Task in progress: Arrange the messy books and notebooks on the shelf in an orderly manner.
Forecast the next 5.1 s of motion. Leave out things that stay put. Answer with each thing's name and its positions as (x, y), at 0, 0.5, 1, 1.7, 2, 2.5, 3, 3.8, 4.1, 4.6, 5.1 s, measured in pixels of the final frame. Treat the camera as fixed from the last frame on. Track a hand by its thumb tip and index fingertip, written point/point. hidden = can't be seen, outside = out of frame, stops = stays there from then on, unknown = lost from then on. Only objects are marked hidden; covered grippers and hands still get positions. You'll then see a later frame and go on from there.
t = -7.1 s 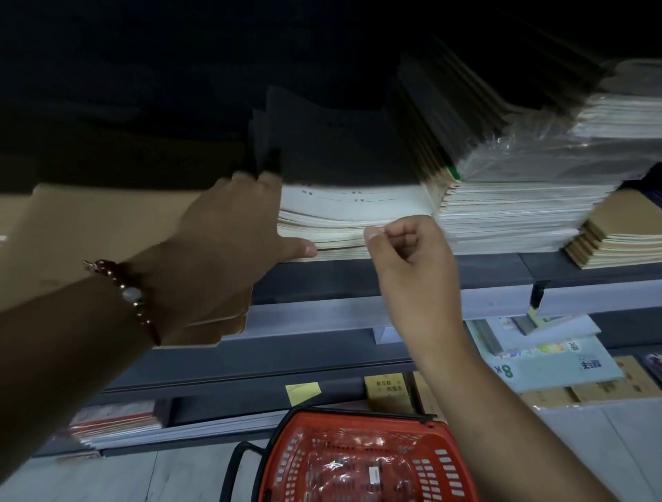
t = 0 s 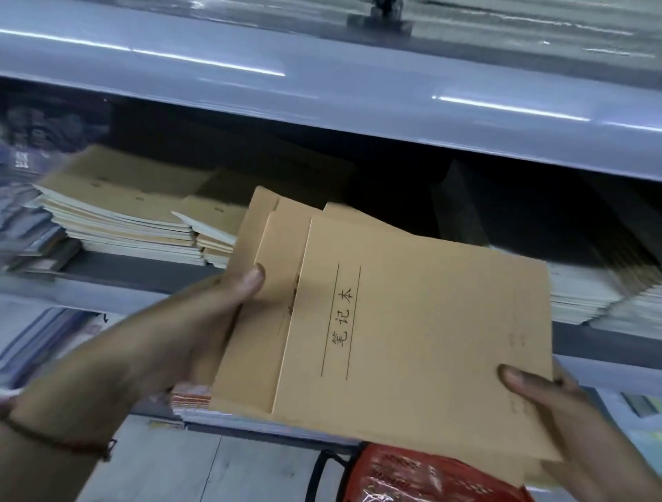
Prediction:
bunch of kraft paper notebooks: hidden hidden (401, 314) (415, 298) (418, 302) (400, 282) (404, 249) (408, 240) (408, 240) (403, 230) (398, 227)

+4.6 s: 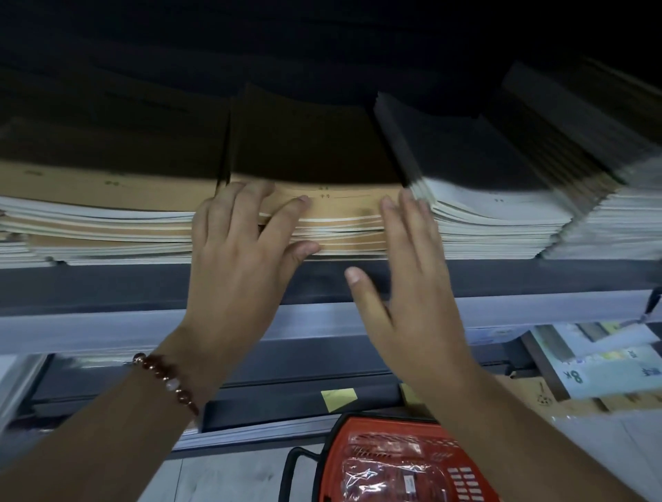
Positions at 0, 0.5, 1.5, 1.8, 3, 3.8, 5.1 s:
left hand: (310, 232)/(288, 194) (295, 230)/(276, 181) (251, 230)/(206, 181) (249, 209)/(249, 192) (351, 230)/(339, 189) (268, 240)/(239, 184) (250, 217)/(227, 177)
right hand: (357, 263)/(389, 197) (314, 308)/(346, 235) (384, 255)/(411, 202) (376, 263)/(406, 209) (397, 240)/(404, 227) (405, 247)/(415, 211) (382, 236)/(403, 198)

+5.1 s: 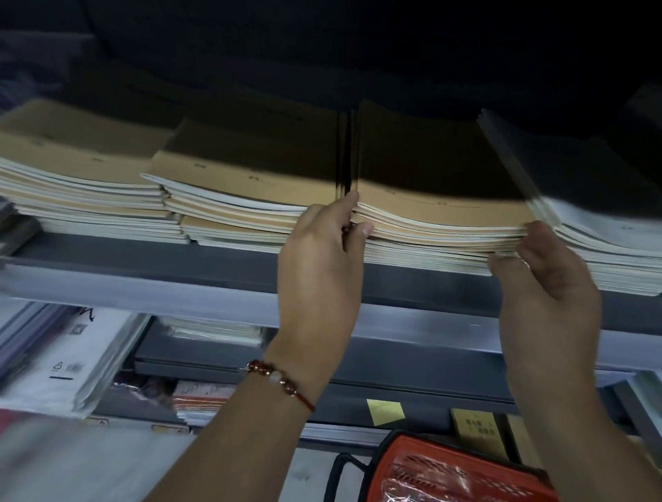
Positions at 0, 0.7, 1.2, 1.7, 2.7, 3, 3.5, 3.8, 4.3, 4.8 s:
stack of kraft paper notebooks: (259, 171) (263, 168) (263, 172) (268, 168) (269, 171) (270, 183) (270, 183) (270, 183) (270, 183) hidden
left hand: (368, 218)/(351, 180) (176, 208)/(146, 184) (180, 216)/(169, 197) (178, 195)/(182, 168) (250, 250)/(190, 194) (272, 301)/(248, 221) outside unknown
right hand: (498, 250)/(524, 214) (300, 239)/(340, 205) (294, 247)/(343, 206) (276, 241)/(316, 189) (271, 297)/(293, 217) (344, 307)/(354, 232) unknown

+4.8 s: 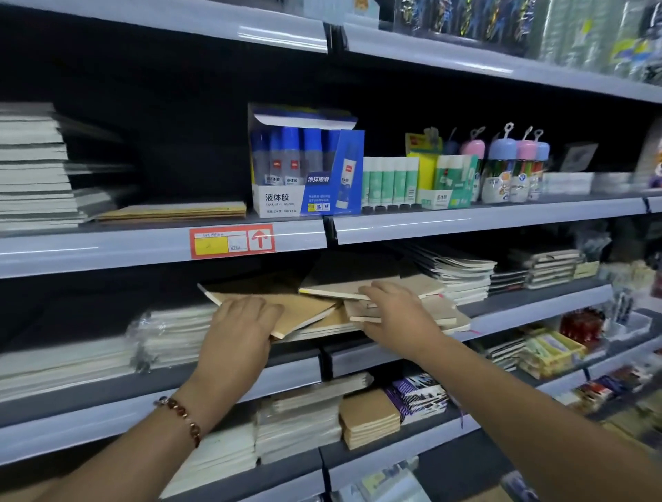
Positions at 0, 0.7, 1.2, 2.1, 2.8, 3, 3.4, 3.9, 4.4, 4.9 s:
large kraft notebook printed NoteBook: (277, 304) (276, 318) stops
bunch of tan notebooks with ribbon bookmarks: (372, 282) (388, 293) (390, 288) (399, 289) (404, 290) (399, 285) (402, 283) (398, 280) (410, 277) (410, 276)
tan notebook with pink ribbon: (447, 323) (447, 323) (447, 323) (447, 323) (447, 323) (447, 323) (447, 323) (447, 323) (436, 319) (442, 307)
left hand: (250, 347)/(273, 319) (393, 310)/(343, 280) (382, 305)/(330, 278) (419, 324)/(392, 296) (406, 317)/(382, 295) (413, 306)/(386, 288) (405, 325)/(378, 283) (390, 307)/(374, 277) (430, 349)/(409, 310) (405, 325)/(400, 296)
right hand: (362, 324)/(359, 289) (432, 287)/(428, 272) (431, 282)/(429, 275) (440, 275)/(435, 281) (443, 323)/(432, 285) (439, 306)/(432, 275) (440, 305)/(437, 281) (426, 302)/(428, 283) (453, 328)/(448, 281) (442, 312)/(450, 299)

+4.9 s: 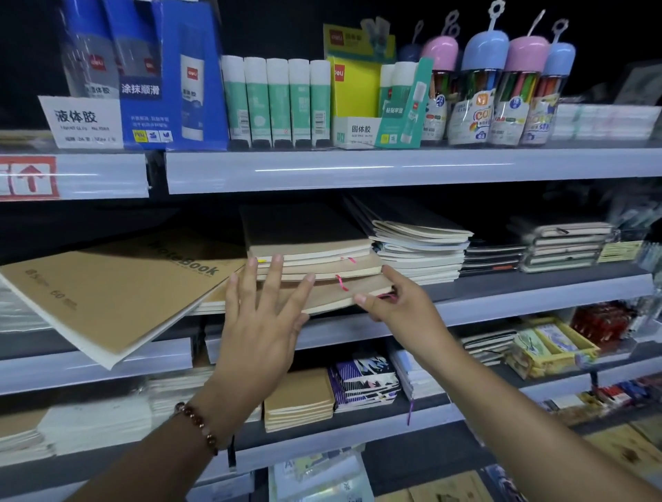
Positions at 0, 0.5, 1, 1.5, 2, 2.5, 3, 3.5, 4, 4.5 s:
bunch of tan notebooks with ribbon bookmarks: (308, 246) (310, 247) (310, 247) (310, 241) (310, 241) (310, 241) (314, 241) (316, 239) stops
tan notebook with pink ribbon: (336, 295) (328, 287) (320, 272) stops
left hand: (300, 311)/(305, 271) (300, 294)/(300, 249) (289, 292)/(279, 241) (296, 272)/(278, 239) (289, 266)/(257, 251) (292, 251)/(256, 262) (272, 246)/(262, 269) (272, 246)/(277, 248) (284, 252)/(251, 240) (382, 258)/(359, 232)
right hand: (358, 298)/(368, 282) (349, 287)/(363, 251) (358, 281)/(375, 260) (355, 276)/(374, 249) (358, 269)/(366, 248) (355, 257)/(371, 245) (367, 256)/(369, 244) (357, 263)/(377, 239) (363, 266)/(376, 241) (475, 248)/(478, 235)

